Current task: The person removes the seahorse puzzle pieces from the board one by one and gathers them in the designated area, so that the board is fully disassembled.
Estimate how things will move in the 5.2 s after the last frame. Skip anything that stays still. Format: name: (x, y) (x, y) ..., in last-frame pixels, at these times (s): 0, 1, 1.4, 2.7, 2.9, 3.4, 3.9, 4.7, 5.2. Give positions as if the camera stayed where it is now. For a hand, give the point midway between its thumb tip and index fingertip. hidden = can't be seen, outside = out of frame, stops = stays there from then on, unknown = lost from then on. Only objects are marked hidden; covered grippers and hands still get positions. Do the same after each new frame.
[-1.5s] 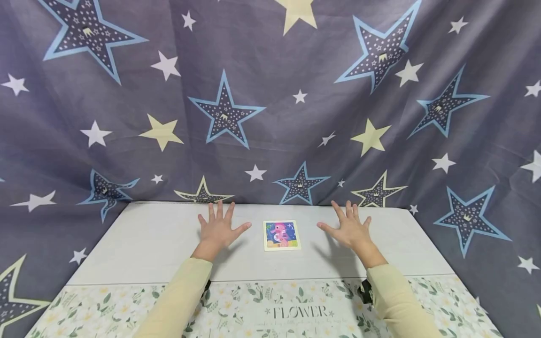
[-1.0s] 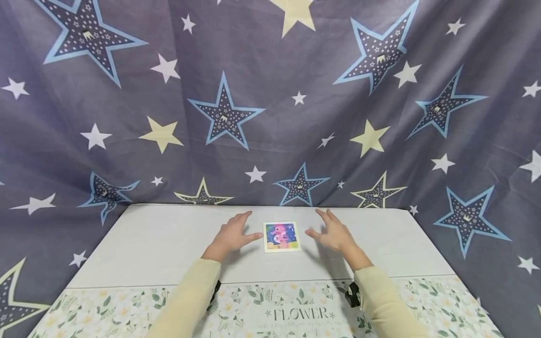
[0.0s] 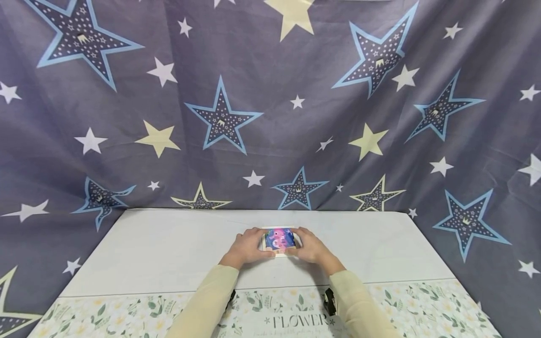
seahorse puzzle board: (279, 240) (280, 250) (281, 258) (285, 276) stops
blue puzzle piece: (287, 232) (289, 239) (290, 246) (295, 262) stops
pink seahorse head puzzle piece: (279, 233) (279, 240) (280, 248) (285, 263) stops
left hand: (266, 241) (266, 252) (267, 261) (278, 278) stops
right hand: (283, 239) (282, 250) (284, 258) (288, 278) (288, 278) (289, 273) (291, 263) stops

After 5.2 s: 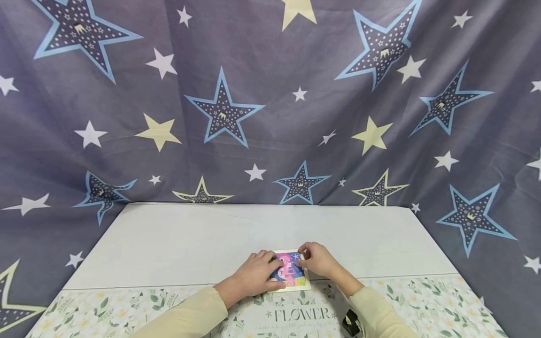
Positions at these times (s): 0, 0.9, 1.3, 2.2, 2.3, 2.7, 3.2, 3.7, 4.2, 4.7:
blue puzzle piece: (297, 256) (296, 256) (297, 255) (297, 255) (297, 255) (297, 255) (300, 253) (307, 250) (312, 249) (320, 248)
right hand: (292, 257) (292, 257) (292, 257) (291, 258) (292, 258) (292, 256) (296, 254) (302, 250) (308, 250) (316, 248)

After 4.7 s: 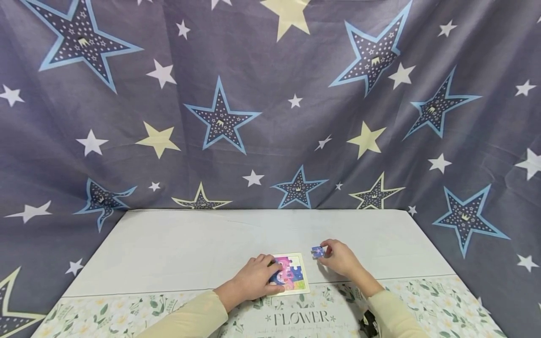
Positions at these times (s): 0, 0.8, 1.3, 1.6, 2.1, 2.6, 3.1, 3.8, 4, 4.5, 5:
blue puzzle piece: (318, 252) (334, 250) (343, 249) (347, 250) (352, 251) (358, 251) (367, 251) (371, 251) stops
right hand: (314, 252) (330, 250) (339, 250) (343, 250) (348, 251) (356, 251) (363, 250) (368, 252) stops

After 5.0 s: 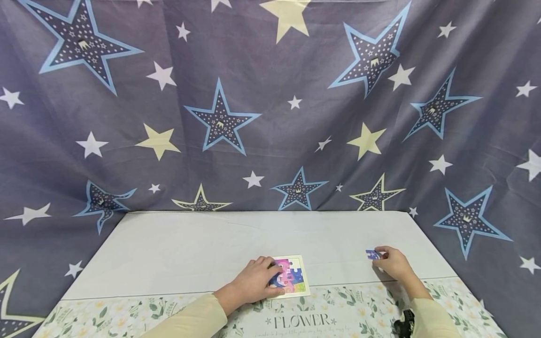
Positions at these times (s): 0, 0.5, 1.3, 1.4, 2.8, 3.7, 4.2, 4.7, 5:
right hand: (369, 254) (369, 255) (358, 256) (353, 257) (304, 257) (285, 261) (282, 262) stops

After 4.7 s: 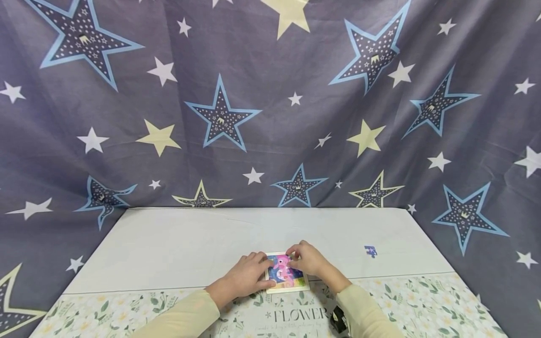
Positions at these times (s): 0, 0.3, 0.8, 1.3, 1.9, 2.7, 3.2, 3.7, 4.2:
pink seahorse head puzzle piece: (283, 259) (283, 259) (284, 258) (283, 258) (283, 257) (286, 255) (294, 253) (302, 251) (311, 250)
right hand: (282, 259) (282, 260) (284, 261) (283, 260) (284, 259) (287, 257) (294, 255) (302, 253) (312, 252)

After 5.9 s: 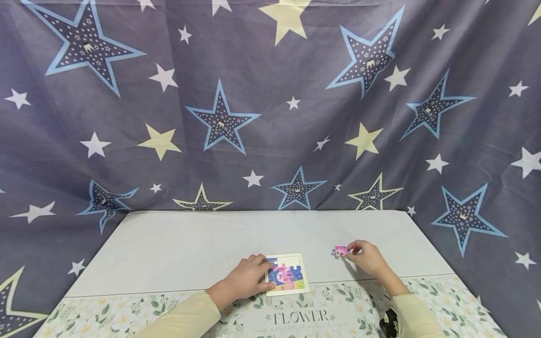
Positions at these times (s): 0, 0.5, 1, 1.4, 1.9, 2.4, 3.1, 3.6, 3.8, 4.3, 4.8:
pink seahorse head puzzle piece: (341, 250) (347, 250) (354, 250) stops
right hand: (340, 252) (348, 252) (354, 252) stops

